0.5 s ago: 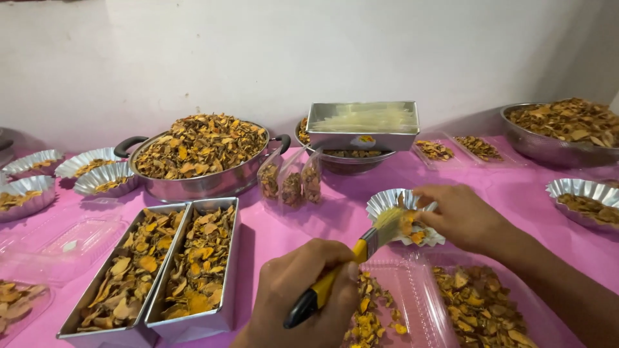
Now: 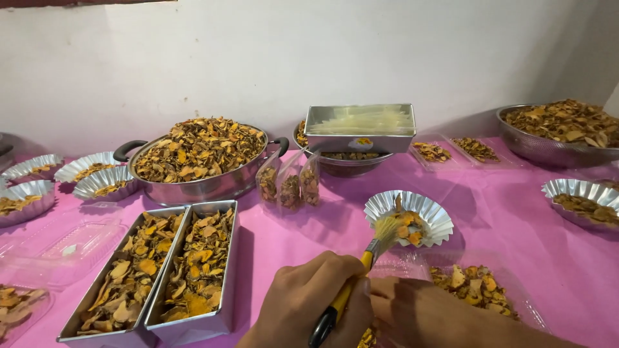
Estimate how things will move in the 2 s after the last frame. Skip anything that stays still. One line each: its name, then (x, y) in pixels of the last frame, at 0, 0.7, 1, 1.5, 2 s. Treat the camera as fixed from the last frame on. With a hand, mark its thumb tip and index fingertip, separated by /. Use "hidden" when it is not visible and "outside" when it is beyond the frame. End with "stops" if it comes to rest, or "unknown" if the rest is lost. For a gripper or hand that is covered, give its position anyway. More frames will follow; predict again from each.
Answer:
yellow and black paintbrush: (357, 274) (361, 276) (378, 285) (376, 277) (357, 267)
dried turmeric slice: hidden (390, 290) (416, 255) (416, 247) (425, 251)
left hand: (361, 279)/(362, 275) (355, 285)/(360, 283) (373, 297)/(375, 303) (374, 289)/(375, 303) (345, 270)/(356, 281)
right hand: (372, 327)/(366, 319) (396, 292)/(398, 298) (411, 264)/(414, 272) (419, 246)/(411, 254) (431, 253)/(427, 263)

